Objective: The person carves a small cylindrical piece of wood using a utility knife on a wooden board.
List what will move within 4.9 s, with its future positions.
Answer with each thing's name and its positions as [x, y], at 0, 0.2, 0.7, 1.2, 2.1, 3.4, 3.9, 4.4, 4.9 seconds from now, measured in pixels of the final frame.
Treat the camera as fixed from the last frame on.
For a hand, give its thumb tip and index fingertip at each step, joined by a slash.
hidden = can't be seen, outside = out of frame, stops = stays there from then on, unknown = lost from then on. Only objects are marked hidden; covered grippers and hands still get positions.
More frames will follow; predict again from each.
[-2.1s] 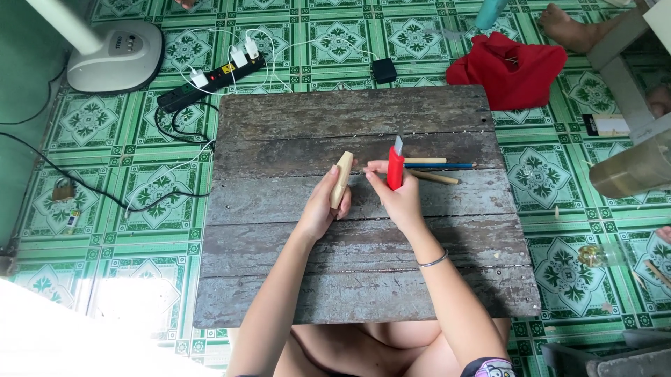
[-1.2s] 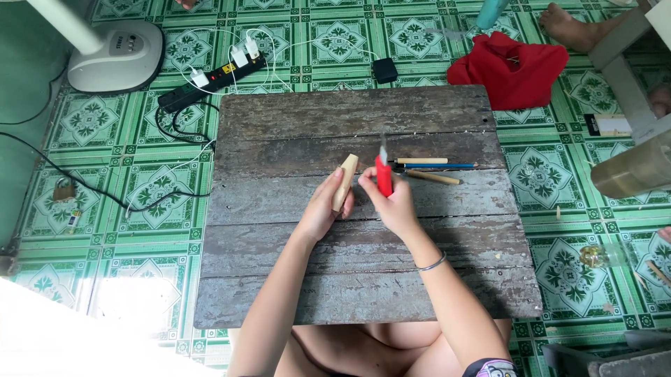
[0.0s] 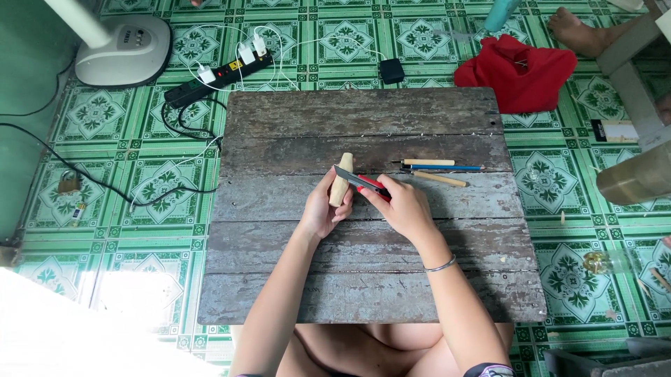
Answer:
pale cylindrical piece of wood: [341, 179] [340, 179] [337, 176] [333, 172] [335, 174] [336, 175] [352, 187] [339, 176] [338, 174]
red utility knife: [366, 183] [363, 185] [357, 200] [356, 201] [357, 200] [356, 194] [409, 163] [364, 189] [358, 195]
left hand: [332, 163]/[353, 165] [330, 164]/[355, 164] [326, 161]/[349, 153] [319, 157]/[344, 149] [322, 160]/[343, 151] [320, 149]/[340, 181] [338, 171]/[353, 203] [324, 160]/[351, 175] [323, 154]/[345, 183]
right hand: [362, 190]/[378, 196] [359, 194]/[375, 198] [350, 211]/[373, 205] [350, 214]/[374, 206] [350, 212]/[369, 202] [350, 207]/[372, 192] [395, 164]/[409, 172] [359, 197]/[372, 193] [349, 205]/[377, 201]

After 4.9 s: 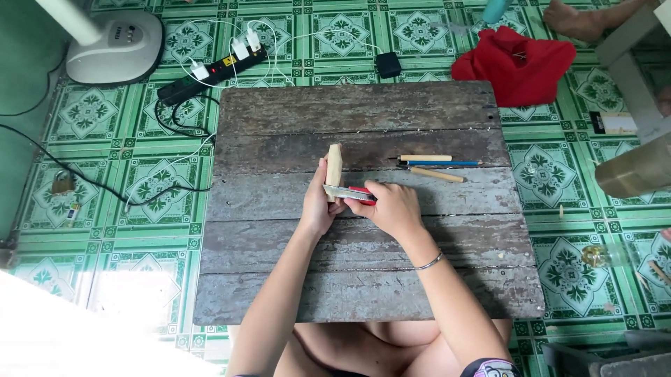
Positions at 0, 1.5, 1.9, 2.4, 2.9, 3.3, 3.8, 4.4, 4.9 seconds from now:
pale cylindrical piece of wood: [333, 173] [357, 186] [336, 175] stops
red utility knife: [354, 194] [424, 158] [359, 196] stops
left hand: [319, 152]/[341, 181] [345, 173]/[366, 169] [322, 163]/[340, 153] [322, 163]/[337, 152] [321, 164]/[340, 153] [322, 162]/[346, 165] [320, 160]/[342, 154] stops
right hand: [346, 203]/[374, 199] [407, 161]/[421, 174] [351, 203]/[376, 201] [350, 206]/[373, 201] [349, 204]/[374, 202] [349, 206]/[371, 193] [348, 208]/[369, 199] stops

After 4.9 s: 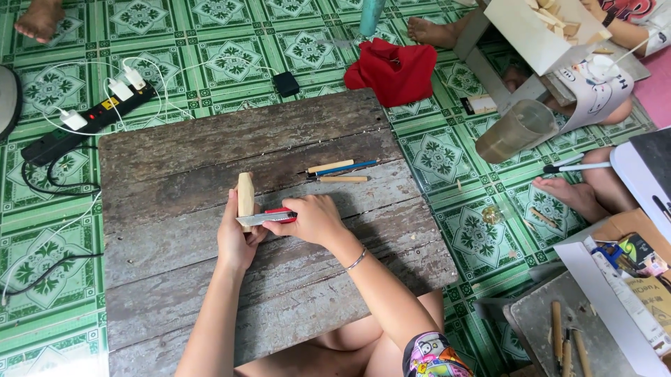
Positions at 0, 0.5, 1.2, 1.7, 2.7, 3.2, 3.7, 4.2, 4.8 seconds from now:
red utility knife: [272, 217] [272, 218] [275, 217] [275, 218] [277, 219] [280, 218] [280, 210] [283, 210] [278, 217]
left hand: [228, 192]/[249, 178] [228, 192]/[248, 177] [236, 193]/[254, 175] [234, 193]/[260, 180] [224, 190]/[253, 187] [233, 196]/[258, 186] [236, 196]/[268, 204] [236, 196]/[256, 182] [235, 196]/[254, 182]
right hand: [266, 230]/[289, 219] [266, 228]/[288, 219] [269, 232]/[293, 217] [269, 230]/[291, 217] [269, 233]/[294, 217] [272, 232]/[294, 214] [275, 206]/[299, 210] [275, 217]/[303, 215] [269, 228]/[297, 218]

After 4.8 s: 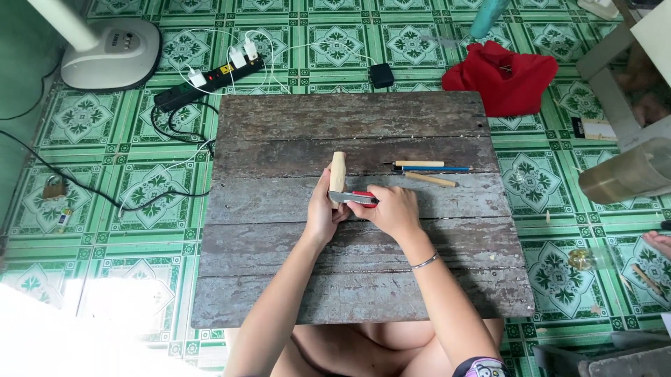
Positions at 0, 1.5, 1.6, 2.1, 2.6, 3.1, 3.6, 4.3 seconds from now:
pale cylindrical piece of wood: [338, 180] [348, 184] [338, 181] [341, 178] [339, 177] [343, 178] [365, 197] [333, 178]
red utility knife: [358, 198] [404, 166] [389, 179] [362, 200] [359, 199] [363, 195] [418, 155] [377, 183]
left hand: [324, 169]/[343, 160] [336, 173]/[352, 161] [330, 167]/[343, 154] [326, 167]/[340, 154] [327, 168]/[340, 155] [331, 169]/[347, 154] [347, 178]/[365, 166] [325, 167]/[336, 156]
right hand: [348, 206]/[375, 203] [387, 167]/[402, 180] [373, 178]/[391, 186] [354, 203]/[378, 208] [349, 208]/[376, 203] [352, 204]/[379, 198] [399, 161]/[412, 173] [365, 188]/[383, 190]

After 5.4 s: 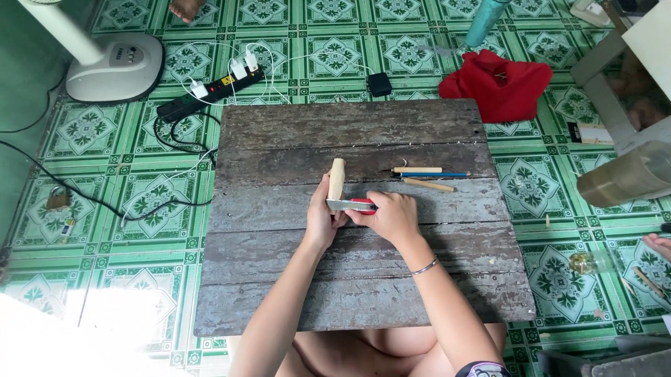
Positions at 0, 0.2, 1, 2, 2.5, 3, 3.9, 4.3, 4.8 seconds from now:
pale cylindrical piece of wood: [335, 185] [338, 186] [359, 205] [337, 189] [338, 190] [337, 189] [337, 186] [339, 187] [356, 198]
red utility knife: [356, 205] [359, 204] [415, 165] [356, 209] [360, 202] [357, 203] [357, 206] [360, 202] [405, 174]
left hand: [322, 174]/[345, 172] [323, 169]/[347, 194] [342, 187]/[365, 193] [326, 175]/[344, 169] [327, 178]/[349, 171] [326, 176]/[346, 170] [325, 176]/[345, 166] [327, 176]/[348, 167] [343, 186]/[366, 184]
right hand: [346, 218]/[372, 207] [347, 215]/[372, 204] [394, 169]/[407, 183] [347, 215]/[372, 215] [350, 212]/[369, 209] [348, 213]/[368, 206] [347, 218]/[373, 210] [348, 214]/[374, 206] [389, 175]/[407, 190]

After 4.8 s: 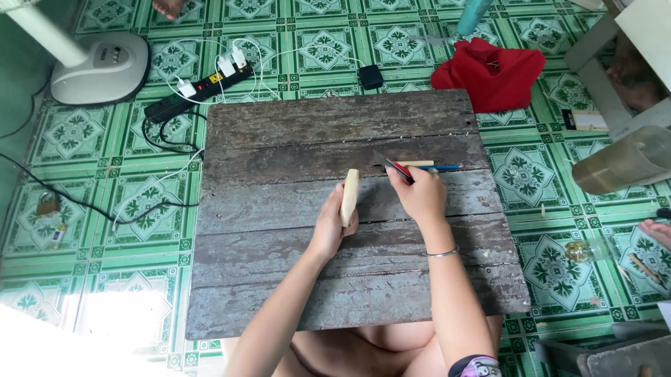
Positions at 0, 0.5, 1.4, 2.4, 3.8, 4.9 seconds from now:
pale cylindrical piece of wood: [349, 197] [331, 189] [334, 189] [329, 186] [365, 216] [330, 190]
red utility knife: [398, 171] [351, 208] [353, 203] [349, 201] [401, 159] [352, 210]
left hand: [336, 186]/[359, 183] [317, 174]/[343, 180] [322, 176]/[351, 171] [314, 171]/[342, 185] [348, 188]/[365, 224] [317, 178]/[338, 169]
right hand: [382, 172]/[401, 187] [341, 210]/[372, 215] [342, 214]/[369, 202] [339, 212]/[365, 206] [388, 168]/[404, 183] [343, 215]/[372, 215]

